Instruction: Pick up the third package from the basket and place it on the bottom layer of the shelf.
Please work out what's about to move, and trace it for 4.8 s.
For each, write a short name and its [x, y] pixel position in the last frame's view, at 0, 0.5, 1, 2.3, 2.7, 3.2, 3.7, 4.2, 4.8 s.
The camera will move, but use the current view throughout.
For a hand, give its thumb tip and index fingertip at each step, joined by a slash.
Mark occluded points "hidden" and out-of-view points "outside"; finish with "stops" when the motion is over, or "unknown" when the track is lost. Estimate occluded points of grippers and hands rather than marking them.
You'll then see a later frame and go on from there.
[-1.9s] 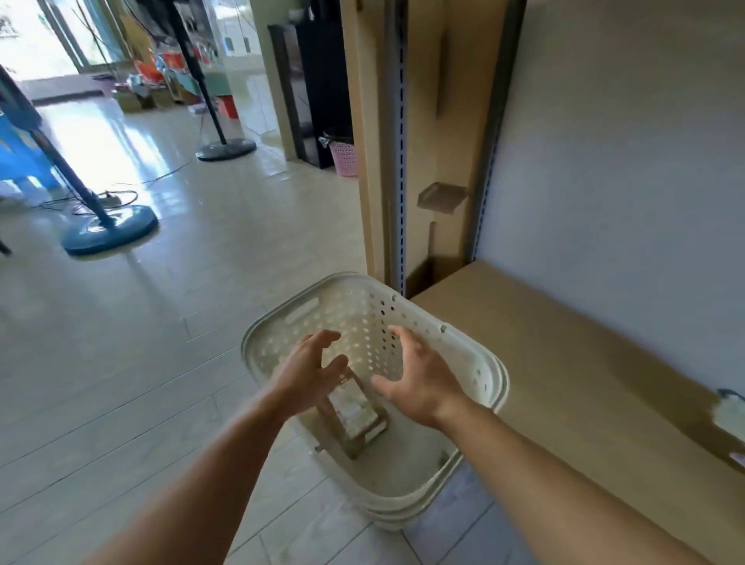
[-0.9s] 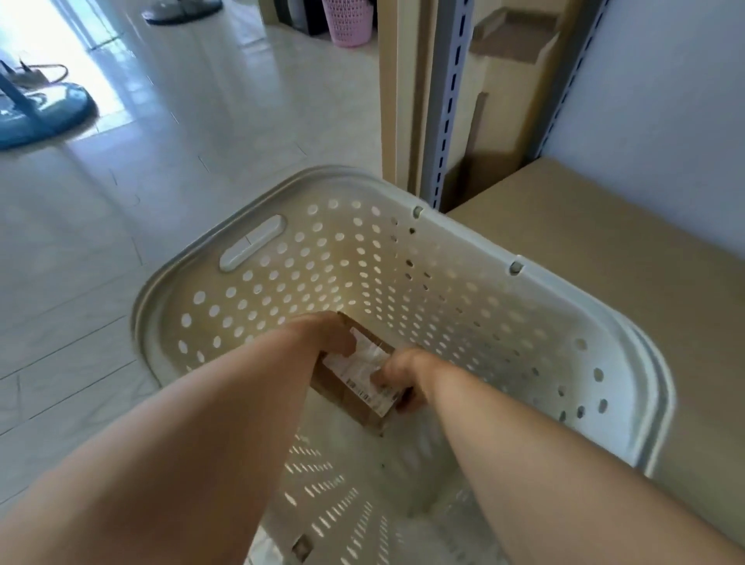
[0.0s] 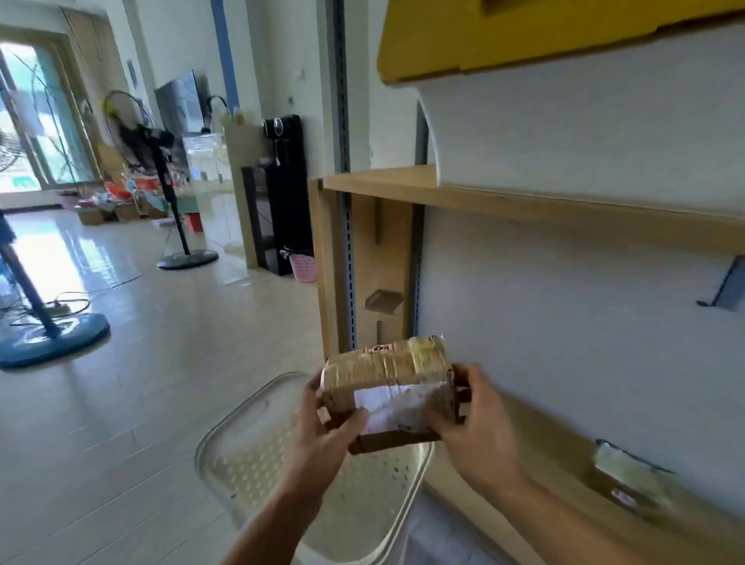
taped brown cardboard package with white label: [388, 393] [627, 412] [743, 425] outside outside outside outside outside outside
left hand: [368, 421]/[345, 382] [591, 423]/[579, 405] [683, 422]/[676, 404] outside/[740, 439] unknown
right hand: [417, 402]/[434, 377] [699, 458]/[726, 422] outside outside outside outside outside outside outside

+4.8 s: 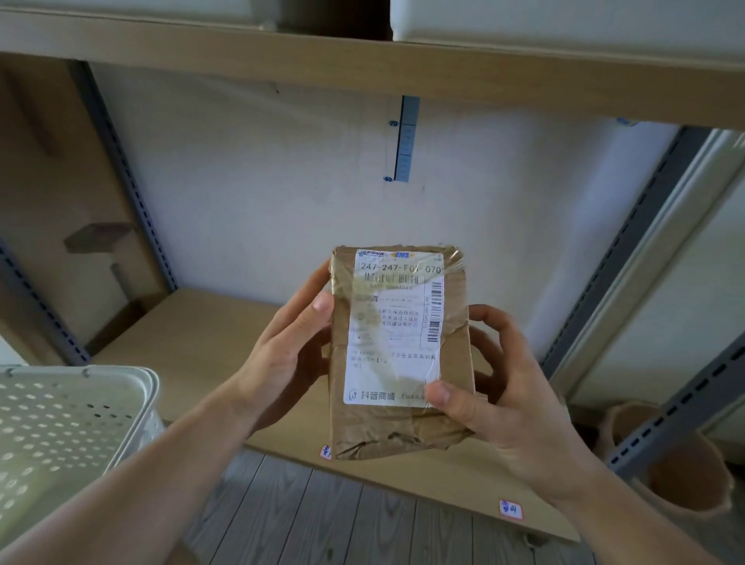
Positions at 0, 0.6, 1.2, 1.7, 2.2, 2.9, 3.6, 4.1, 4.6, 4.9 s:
taped brown cardboard package with white label: [400, 348] [409, 322] [399, 323] [431, 318] [432, 307] [418, 306] [420, 329] [391, 291] [391, 300] [383, 293]
left hand: [348, 300]/[355, 269] [326, 287]/[334, 299] [354, 300]/[345, 278] [386, 412]/[397, 300] [365, 337]/[363, 300] [348, 309]/[337, 274] [345, 314]/[363, 346] [394, 359]/[382, 303] [358, 304]/[337, 304] [348, 326]/[323, 296]
right hand: [435, 400]/[456, 317] [487, 349]/[469, 302] [419, 436]/[453, 302] [510, 306]/[503, 265] [513, 298]/[490, 296] [474, 324]/[470, 316] [521, 300]/[445, 322] [430, 379]/[446, 296] [468, 327]/[454, 307] [426, 332]/[451, 297]

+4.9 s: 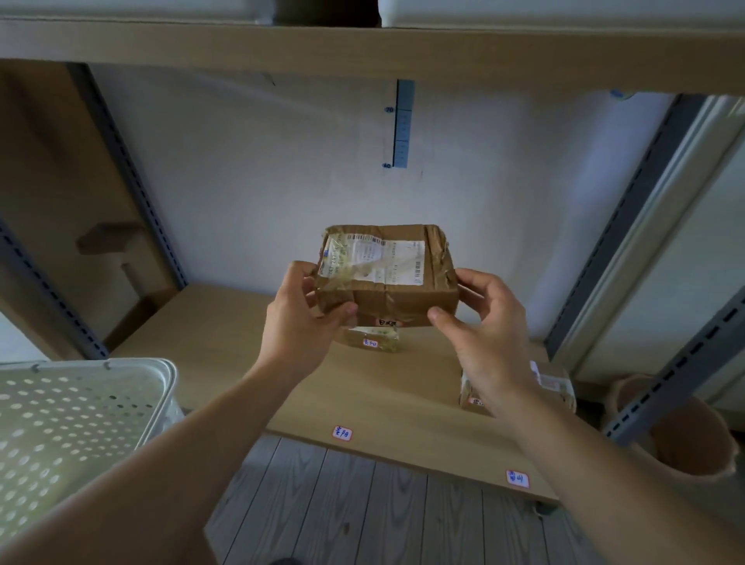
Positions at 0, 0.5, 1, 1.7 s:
taped brown cardboard package with white label: [385, 274] [367, 332] [365, 355] [362, 359]
left hand: [353, 307]/[327, 280] [337, 317]/[333, 330] [334, 345]/[326, 351] [332, 352]/[327, 360]
right hand: [428, 309]/[451, 275] [406, 331]/[411, 334] [393, 372]/[399, 361] [393, 372]/[397, 363]

